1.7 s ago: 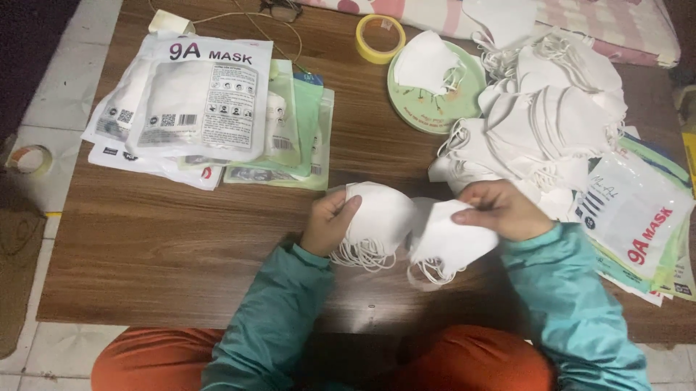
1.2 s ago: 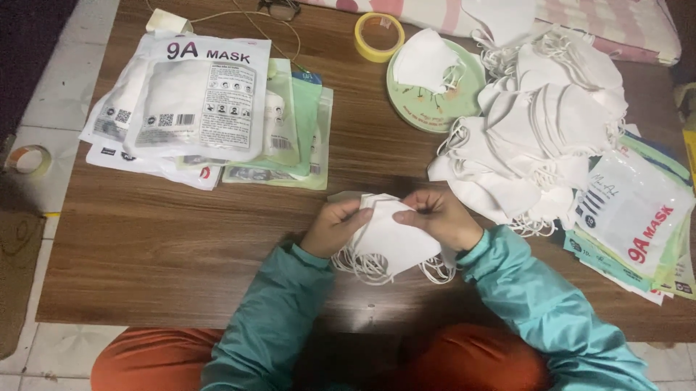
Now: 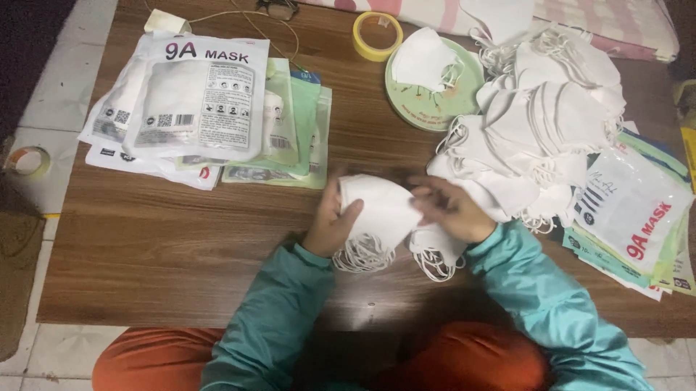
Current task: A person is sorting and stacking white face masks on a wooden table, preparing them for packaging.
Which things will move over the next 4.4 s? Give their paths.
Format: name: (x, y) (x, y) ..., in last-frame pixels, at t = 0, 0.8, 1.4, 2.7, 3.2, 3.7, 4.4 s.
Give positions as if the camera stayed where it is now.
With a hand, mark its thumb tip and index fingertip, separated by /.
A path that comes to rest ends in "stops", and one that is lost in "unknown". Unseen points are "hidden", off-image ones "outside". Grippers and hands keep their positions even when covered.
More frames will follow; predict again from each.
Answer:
left hand: (361, 204)/(346, 168) (356, 199)/(366, 191) (357, 200)/(366, 191) (364, 201)/(372, 206) (350, 188)/(357, 192) (354, 194)/(358, 195) (345, 210)/(347, 210)
right hand: (414, 206)/(411, 178) (435, 217)/(438, 201) (444, 214)/(451, 191) (423, 197)/(424, 189) (433, 219)/(437, 198) (429, 219)/(433, 203) (427, 212)/(429, 201)

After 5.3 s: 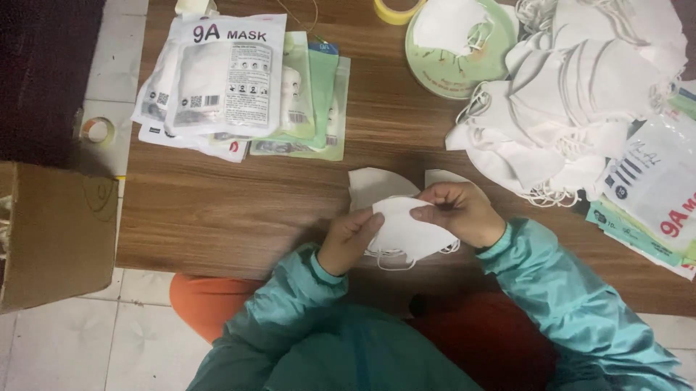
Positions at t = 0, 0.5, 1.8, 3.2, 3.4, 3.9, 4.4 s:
small bunch of white face masks: (400, 226) (404, 231) (387, 217) (357, 197) (358, 199) (361, 202) (363, 205)
left hand: (381, 218)/(391, 210) (386, 221)/(398, 208) (366, 203)/(376, 197) (327, 186)/(334, 175) (329, 188)/(336, 178) stops
right hand: (411, 213)/(413, 209) (409, 218)/(410, 211) (432, 212)/(427, 210) (459, 191)/(463, 174) (461, 190)/(465, 177) (466, 184)/(471, 179) (466, 187)/(470, 170)

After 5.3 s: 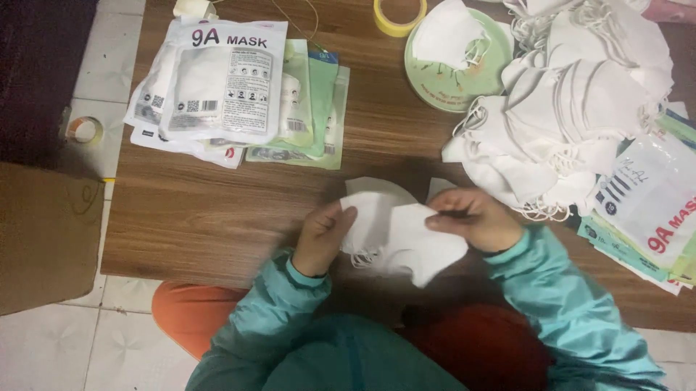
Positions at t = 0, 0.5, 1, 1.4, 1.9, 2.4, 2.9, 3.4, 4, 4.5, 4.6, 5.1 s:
small bunch of white face masks: (370, 220) (390, 237) (372, 220) (362, 214) (365, 214) (390, 232) (395, 240) (356, 213) (365, 216) (395, 238) (395, 239) (378, 225)
white face mask: (424, 241) (403, 241) hidden hidden hidden hidden hidden hidden hidden hidden hidden hidden
white face mask: hidden hidden (445, 213) (445, 213) (461, 207) (404, 237) (400, 241) hidden hidden hidden hidden hidden
white face mask: hidden hidden hidden hidden hidden (464, 195) (464, 195) (464, 195) (464, 204) (414, 248) (414, 248) (391, 229)
left hand: (350, 212)/(358, 202) (367, 225)/(379, 214) (347, 210)/(356, 199) (331, 200)/(340, 188) (335, 200)/(341, 188) (365, 218)/(374, 207) (372, 224)/(380, 213) (327, 197)/(331, 184) (335, 201)/(343, 190) (367, 216)/(378, 209) (369, 215)/(379, 209) (356, 215)/(354, 213)
right hand: (426, 224)/(425, 214) (401, 224)/(403, 215) (435, 190)/(439, 177) (458, 205)/(464, 182) (477, 191)/(474, 184) (411, 213)/(413, 207) (405, 219)/(407, 212) (461, 200)/(466, 183) (477, 192)/(474, 180) (408, 217)/(406, 216) (407, 219)/(406, 216) (403, 199)/(398, 200)

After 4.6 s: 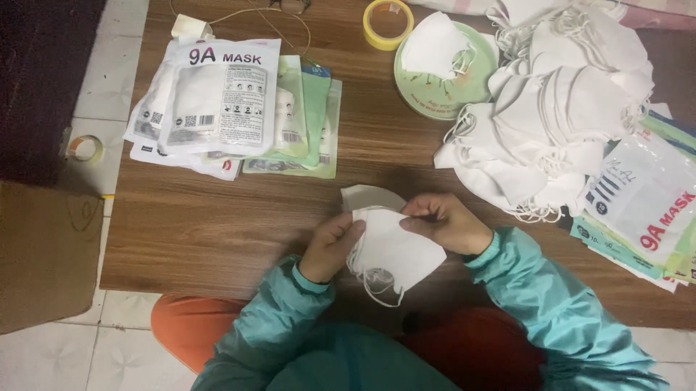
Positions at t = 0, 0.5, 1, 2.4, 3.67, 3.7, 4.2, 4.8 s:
stack of white face masks: (371, 198) (371, 198) (384, 218) (441, 198) (441, 198) (441, 198) (448, 203) (459, 211)
small bunch of white face masks: (389, 244) (372, 232) (319, 205) (389, 236) (391, 221) (391, 221) (450, 216) (444, 203)
white face mask: (399, 248) (380, 232) hidden hidden hidden hidden hidden hidden
left hand: (363, 222)/(373, 216) (350, 222)/(349, 220) (289, 191)/(290, 177) (365, 212)/(370, 204) (370, 206)/(379, 194) (370, 207)/(378, 194) (427, 184)/(436, 183) (425, 180)/(422, 185)
right hand: (400, 224)/(399, 222) (395, 205)/(391, 206) (388, 228)/(384, 220) (407, 213)/(405, 208) (443, 195)/(448, 172) (442, 194)/(448, 172) (456, 211)/(463, 196) (464, 172)/(460, 176)

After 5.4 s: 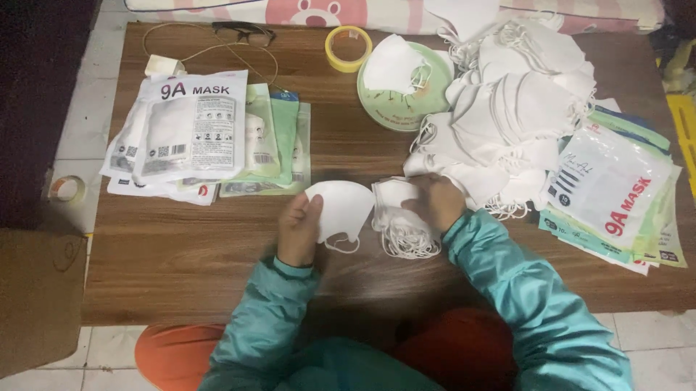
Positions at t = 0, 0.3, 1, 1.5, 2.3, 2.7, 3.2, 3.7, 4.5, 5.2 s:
thin bunch of white face masks: (341, 210) (339, 216) (365, 243) (340, 215) (321, 215) (344, 228) (365, 237) (332, 216) (328, 217) (365, 237)
white face mask: hidden hidden hidden (395, 199) (402, 204) (376, 237) (372, 240) hidden hidden hidden
white face mask: hidden hidden hidden hidden hidden hidden hidden (400, 201) (400, 217) (372, 239)
left hand: (319, 196)/(321, 188) (317, 205)/(327, 197) (340, 225)/(348, 211) (317, 222)/(318, 209) (300, 215)/(305, 204) (333, 218)/(337, 209) (343, 224)/(350, 213) (300, 213)/(306, 204) (306, 214)/(312, 205) (342, 225)/(348, 216)
right hand: (404, 203)/(409, 180) (407, 195)/(412, 181) (374, 223)/(376, 218) (391, 197)/(392, 188) (407, 197)/(408, 189) (379, 221)/(381, 218) (371, 222)/(374, 219) (409, 201)/(411, 179) (406, 205)/(407, 195) (375, 222)/(378, 218)

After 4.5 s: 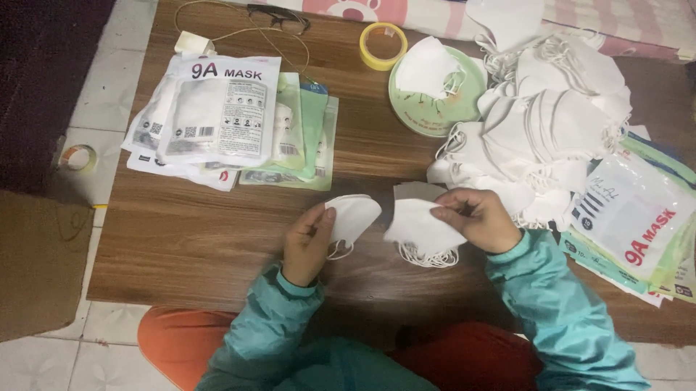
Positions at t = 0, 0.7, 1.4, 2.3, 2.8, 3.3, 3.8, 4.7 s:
thin bunch of white face masks: (351, 217) (387, 242) (354, 218) (379, 236) (381, 237) (381, 237) (347, 219) (381, 242)
white face mask: (424, 225) (394, 245) hidden hidden hidden hidden hidden hidden
left hand: (330, 212)/(336, 203) (365, 227)/(371, 218) (330, 208)/(336, 200) (355, 216)/(360, 208) (355, 217)/(363, 209) (357, 221)/(359, 212) (321, 209)/(326, 199) (356, 220)/(363, 212)
right hand: (431, 213)/(433, 204) (399, 227)/(401, 224) (429, 206)/(436, 190) (402, 224)/(401, 222) (392, 224)/(394, 219) (395, 224)/(396, 217) (429, 209)/(433, 188) (395, 224)/(396, 224)

